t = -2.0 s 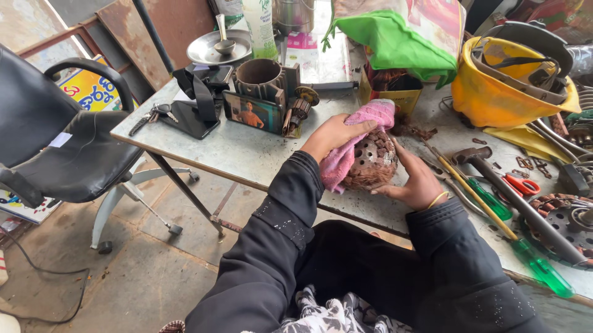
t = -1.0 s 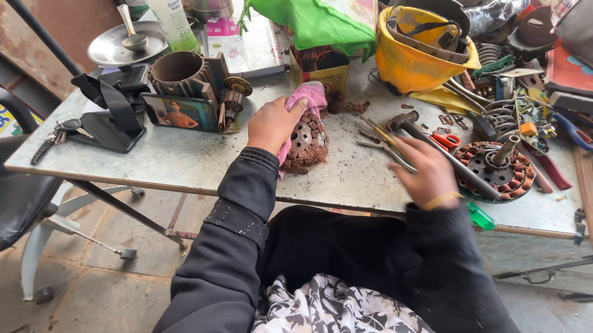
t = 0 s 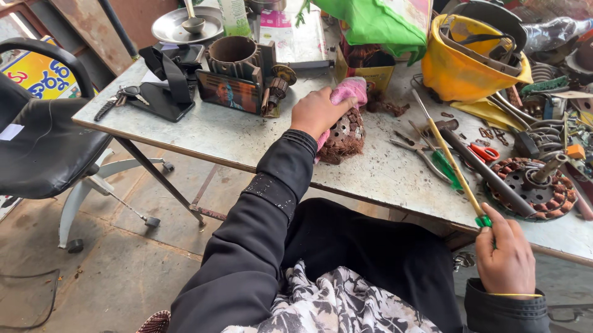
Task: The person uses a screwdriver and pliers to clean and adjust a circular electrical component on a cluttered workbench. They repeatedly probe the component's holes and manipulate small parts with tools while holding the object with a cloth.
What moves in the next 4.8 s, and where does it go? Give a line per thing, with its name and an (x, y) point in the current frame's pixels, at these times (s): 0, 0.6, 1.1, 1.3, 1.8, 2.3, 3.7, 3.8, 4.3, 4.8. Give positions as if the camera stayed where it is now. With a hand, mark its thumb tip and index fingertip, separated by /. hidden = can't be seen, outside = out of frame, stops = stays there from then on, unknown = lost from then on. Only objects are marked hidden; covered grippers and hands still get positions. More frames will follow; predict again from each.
pink cloth: (343, 100) (338, 114) (335, 112) (333, 112) (336, 114) (333, 114) (336, 105) (338, 102) (344, 100) (344, 97)
long screwdriver with yellow shaft and green handle: (466, 188) (428, 177) stops
metal pliers: (423, 154) (423, 154) (425, 138) (440, 126) (432, 171) (369, 188) (358, 167) (361, 166) (356, 166) (346, 156)
left hand: (357, 99)/(330, 97) (358, 96)/(342, 94) (360, 99)/(340, 93) (354, 99)/(330, 94) (348, 100)/(328, 101) (346, 100)/(326, 103) (342, 97)/(325, 97) (343, 97)/(325, 99) (352, 100)/(337, 100) (359, 102)/(331, 94)
right hand: (486, 229)/(486, 208) (447, 185)/(438, 169) (436, 149)/(445, 148) (454, 131)/(460, 133) (444, 180)/(432, 180) (379, 197)/(376, 192) (357, 181)/(371, 172) (356, 180)/(373, 179) (364, 179)/(364, 192) (352, 178)/(344, 163)

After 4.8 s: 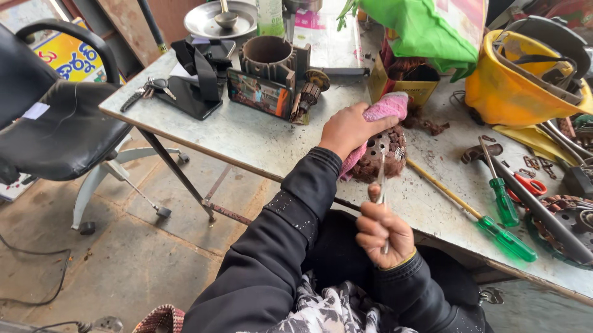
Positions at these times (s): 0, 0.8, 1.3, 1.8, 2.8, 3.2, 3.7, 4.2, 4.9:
pink cloth: (380, 115) (382, 119) (386, 118) (391, 116) (393, 116) (393, 116) (377, 132) stops
metal pliers: (381, 185) (383, 192) (392, 199) (385, 205) (381, 198) (373, 203) (389, 202) (399, 200) (399, 211)
left hand: (398, 123)/(366, 108) (400, 129)/(373, 125) (403, 128)/(374, 116) (410, 126)/(379, 116) (408, 128)/(382, 122) (407, 122)/(382, 108) (364, 144)/(380, 110) (357, 189)/(374, 131) (361, 197)/(366, 143)
right hand: (383, 208)/(377, 191) (405, 206)/(405, 199) (399, 225)/(395, 219) (389, 219)/(374, 208) (377, 224)/(376, 220) (371, 230)/(388, 210) (391, 216)/(387, 213) (416, 208)/(396, 218) (409, 221)/(396, 215)

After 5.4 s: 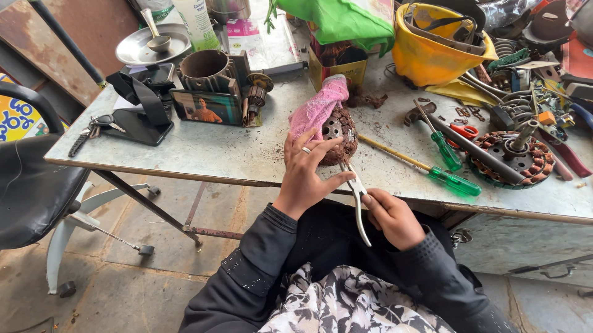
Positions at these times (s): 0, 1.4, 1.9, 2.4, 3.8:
round stator with frayed brown windings: (335, 133) (350, 121) (351, 124) (350, 131) hidden
pink cloth: (316, 108) (316, 108) (341, 84) (342, 88) hidden
metal pliers: (358, 192) (417, 134) stops
left hand: (354, 178)/(340, 141) (383, 174)/(371, 148) (361, 113)/(348, 91) (366, 104)/(336, 95) unknown
right hand: (367, 201)/(358, 199) (360, 165)/(368, 132) (363, 160)/(363, 148) (362, 156)/(370, 141) (360, 148)/(362, 134)

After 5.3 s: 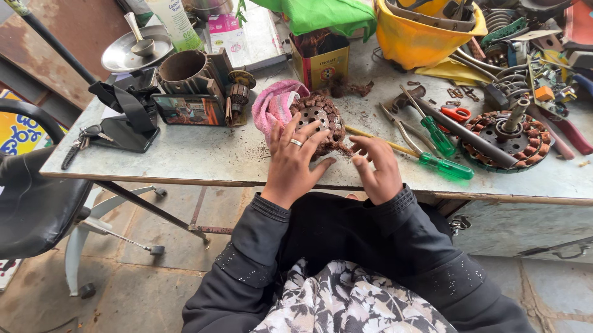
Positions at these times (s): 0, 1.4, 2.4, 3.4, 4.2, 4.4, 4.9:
round stator with frayed brown windings: (317, 123) (321, 128) (305, 118) (305, 123) (313, 128) (310, 125) (308, 125)
orange-handled scissors: (453, 114) (453, 114) (435, 109) (442, 104) (326, 179) stops
dark metal hammer: (459, 129) (459, 129) (428, 113) (439, 131) stops
left hand: (335, 160)/(327, 133) (336, 150)/(333, 146) (321, 153)/(314, 140) (314, 152)/(313, 144) (323, 159)/(316, 151) (321, 156)/(315, 150) (318, 157)/(314, 151)
right hand: (352, 155)/(353, 138) (363, 158)/(361, 152) (435, 103)/(435, 103) (438, 113)/(447, 99) (325, 193)/(340, 154) (324, 188)/(337, 157) (321, 186)/(335, 159)

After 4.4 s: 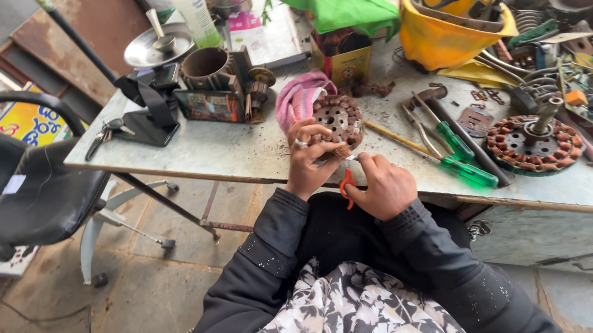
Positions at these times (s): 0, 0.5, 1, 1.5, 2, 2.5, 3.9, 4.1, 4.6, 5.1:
round stator with frayed brown windings: (336, 122) (335, 121) (335, 120) (334, 121) (334, 119) (334, 118) (350, 112) (347, 114) (339, 118) (339, 118)
orange-handled scissors: (348, 178) (346, 176) (348, 175) (343, 173) (353, 169) (349, 168) (427, 148) (423, 150) (409, 166) (438, 130)
left hand: (345, 153)/(340, 147) (342, 155)/(339, 148) (343, 154)/(339, 146) (342, 154)/(340, 148) (343, 150)/(345, 140) (342, 150)/(342, 141) (382, 132)/(376, 112) (380, 135)/(376, 122) (421, 160)/(409, 133) (443, 142)/(432, 121)
right hand: (346, 186)/(361, 155) (344, 184)/(359, 156) (346, 184)/(359, 161) (343, 183)/(360, 150) (357, 176)/(363, 157) (355, 171)/(363, 153) (419, 149)/(446, 136) (415, 153)/(443, 139) (406, 172)/(437, 156) (441, 150)/(461, 140)

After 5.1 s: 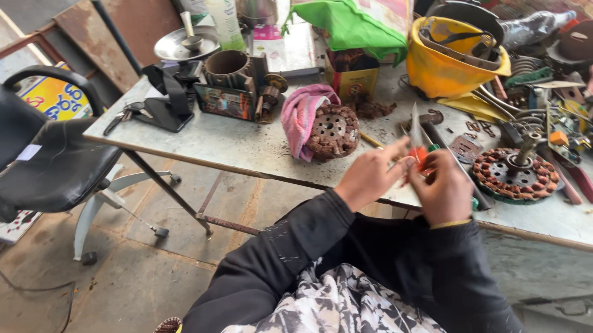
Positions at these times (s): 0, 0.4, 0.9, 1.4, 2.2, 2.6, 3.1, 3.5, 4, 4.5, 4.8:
pink cloth: (301, 114) (301, 114) (301, 114) (301, 114) (310, 102) (306, 103) (301, 115) stops
long screwdriver with yellow shaft and green handle: (372, 142) (372, 142) (372, 142) (372, 142) (401, 142) (405, 150) (415, 153) (411, 156) (456, 121) (449, 106) (483, 100)
orange-handled scissors: (418, 154) (459, 146) (461, 147) (461, 147) (461, 147) (461, 147) (461, 147) (461, 147) (461, 147) hidden hidden
left hand: (409, 160)/(404, 141) (299, 125)/(281, 104) (295, 139)/(284, 124) (277, 139)/(273, 127) (314, 91)/(314, 95) (314, 94)/(315, 95) (363, 150)/(371, 140) (398, 188)/(401, 169) (405, 182)/(409, 163) (405, 180)/(418, 163) (424, 172)/(424, 143)
right hand: (413, 169)/(430, 162) (446, 165)/(457, 161) (347, 202)/(345, 180) (326, 201)/(327, 161) (368, 134)/(358, 121) (417, 171)/(426, 158) (449, 160)/(450, 140) (426, 178)/(437, 165) (449, 158)/(468, 145) (449, 137)/(462, 136) (466, 130)/(475, 133)

